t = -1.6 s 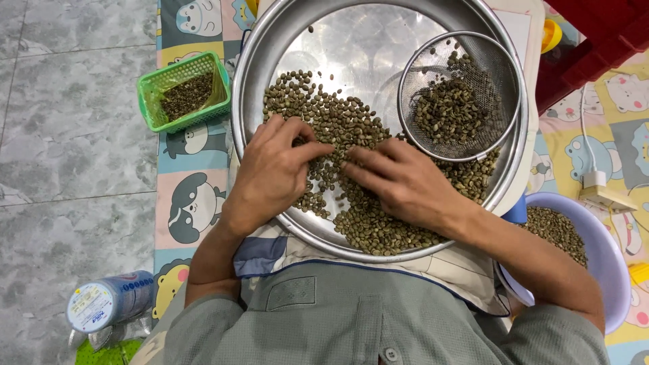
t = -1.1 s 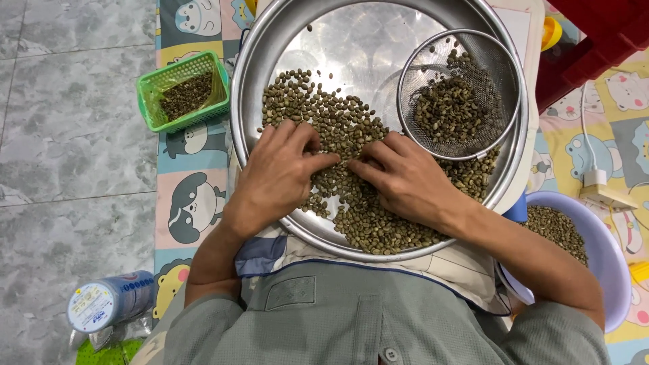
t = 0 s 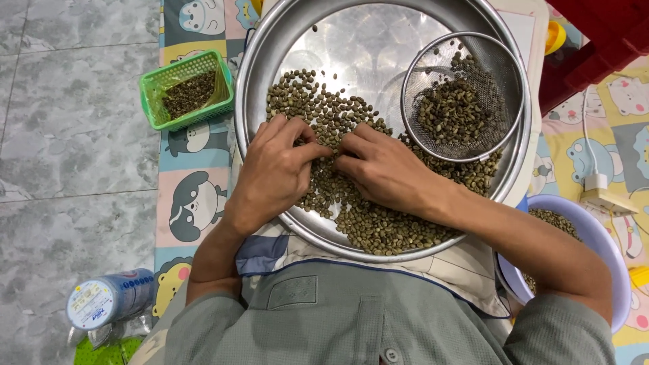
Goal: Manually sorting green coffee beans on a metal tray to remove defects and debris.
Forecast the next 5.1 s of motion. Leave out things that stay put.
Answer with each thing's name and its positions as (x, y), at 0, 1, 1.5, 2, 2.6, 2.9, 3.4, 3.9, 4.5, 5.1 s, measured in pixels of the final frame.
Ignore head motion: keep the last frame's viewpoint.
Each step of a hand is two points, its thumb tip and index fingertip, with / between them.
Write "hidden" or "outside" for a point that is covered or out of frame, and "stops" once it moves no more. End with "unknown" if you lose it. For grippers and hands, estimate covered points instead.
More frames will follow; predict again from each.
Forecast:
pile of green coffee beans: (353, 188) (373, 181) (360, 189) (363, 178) (355, 188) (357, 187) (360, 175) (366, 169) stops
left hand: (306, 150)/(324, 157) (300, 148)/(326, 148) (298, 144)/(324, 140) stops
right hand: (345, 164)/(344, 165) (446, 93)/(446, 95) (335, 159)/(336, 160) (377, 118)/(377, 114) (336, 164)/(340, 160) (340, 159)/(340, 153) (371, 170)/(365, 171) (328, 191)/(335, 192) (336, 186)/(337, 182) (335, 185)/(336, 178)

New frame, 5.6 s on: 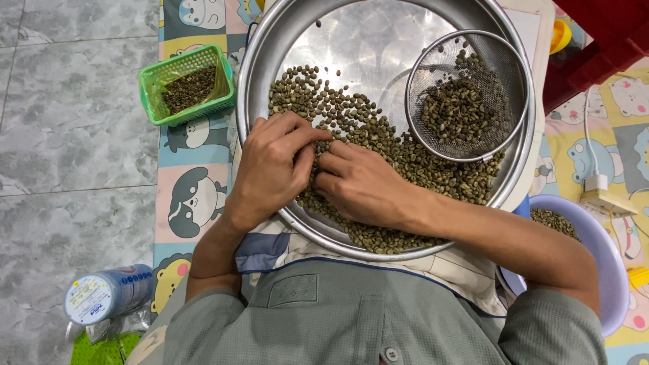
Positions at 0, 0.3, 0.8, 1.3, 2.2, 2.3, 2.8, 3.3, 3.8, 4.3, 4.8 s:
right hand: (326, 184)/(328, 181) (327, 188)/(323, 180) (427, 122)/(414, 119) (331, 204)/(337, 201) (332, 210)/(332, 209) (331, 211)/(330, 208) (434, 118)/(432, 117) (348, 181)/(346, 185) (332, 192)/(338, 188) (337, 200)/(334, 202) (337, 190)/(337, 187)

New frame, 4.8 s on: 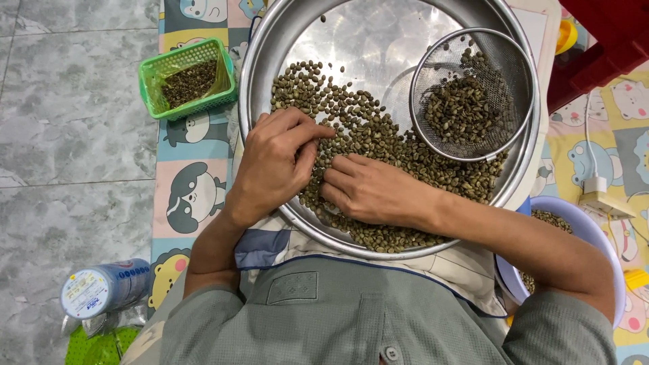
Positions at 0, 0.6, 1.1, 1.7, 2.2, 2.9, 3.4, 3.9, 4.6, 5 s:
pile of green coffee beans: (371, 164) (360, 176) (373, 172) (373, 167) (373, 166) (369, 171) stops
right hand: (338, 188)/(338, 185) (352, 173)/(360, 168) (464, 94)/(463, 71) (336, 187)/(345, 186) (342, 182)/(342, 184) (399, 135)/(393, 139) (333, 179)/(339, 178) (336, 175)/(343, 173) (344, 183)/(352, 182) (340, 184)/(348, 187)

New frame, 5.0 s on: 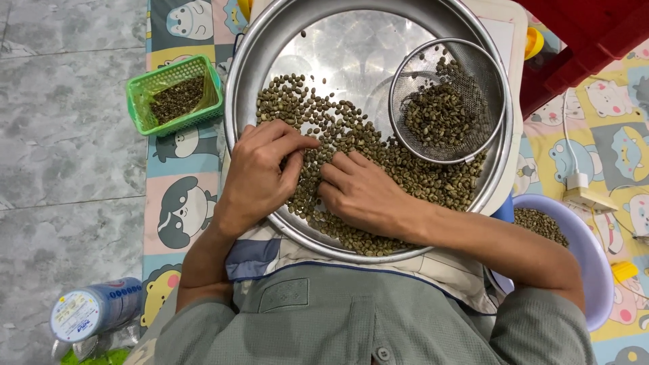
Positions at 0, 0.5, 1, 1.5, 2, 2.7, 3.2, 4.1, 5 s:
pile of green coffee beans: (357, 176) (357, 175) (355, 176) (354, 176) (356, 175) (356, 172) (359, 179) (349, 187) (347, 189)
left hand: (297, 149)/(316, 149) (296, 150)/(315, 149) (296, 151)/(313, 151) (297, 153)/(313, 152) (296, 152)/(312, 152) (298, 150)/(315, 151) (296, 153)/(315, 147) (312, 172)/(321, 176) (329, 190)/(324, 187)
right hand: (327, 190)/(336, 192) (326, 193)/(334, 191) (331, 192)/(337, 190) (335, 188)/(337, 187) (333, 197)/(335, 197) (331, 195)/(332, 190) (440, 88)/(453, 84) (359, 184)/(354, 184) (362, 186)/(359, 182)

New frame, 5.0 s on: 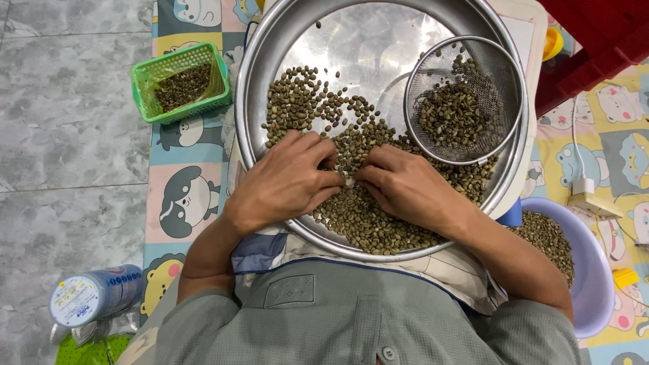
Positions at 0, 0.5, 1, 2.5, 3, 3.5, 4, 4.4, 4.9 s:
pile of green coffee beans: (357, 187) (357, 182) (373, 181) (361, 181) (358, 179) (364, 173) (362, 185) (367, 171) (362, 175)
left hand: (339, 187)/(333, 183) (329, 161)/(329, 159) (324, 165)/(334, 171) (321, 171)/(328, 181) (324, 180)/(332, 184) (321, 178)/(323, 185) (332, 201)/(333, 180) (322, 166)/(334, 165) (323, 176)/(331, 189)
right hand: (370, 184)/(368, 180) (360, 190)/(359, 188) (456, 101)/(455, 87) (356, 200)/(349, 199) (371, 199)/(366, 198) (352, 234)/(343, 217) (363, 181)/(359, 171) (364, 225)/(363, 220) (368, 196)/(361, 194)

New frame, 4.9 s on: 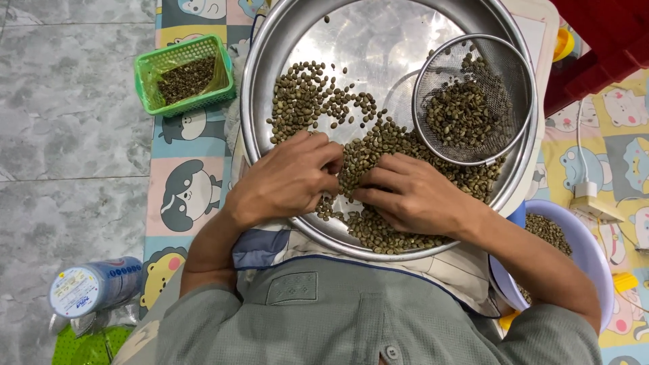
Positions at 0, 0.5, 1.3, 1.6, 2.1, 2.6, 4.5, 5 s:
pile of green coffee beans: (365, 174) (364, 173) (362, 175) (370, 169) (358, 185) (357, 187) (394, 169) (395, 184)
left hand: (326, 175)/(333, 187) (320, 153)/(336, 157) (318, 154)/(337, 166) (299, 129)/(326, 140) (305, 141)/(319, 160) (311, 133)/(321, 147) (309, 132)/(335, 129) (324, 150)/(348, 144)
right hand: (370, 196)/(363, 194) (357, 199)/(356, 198) (375, 199)/(369, 187) (343, 227)/(328, 198) (362, 181)/(349, 173) (337, 163)/(338, 160) unknown

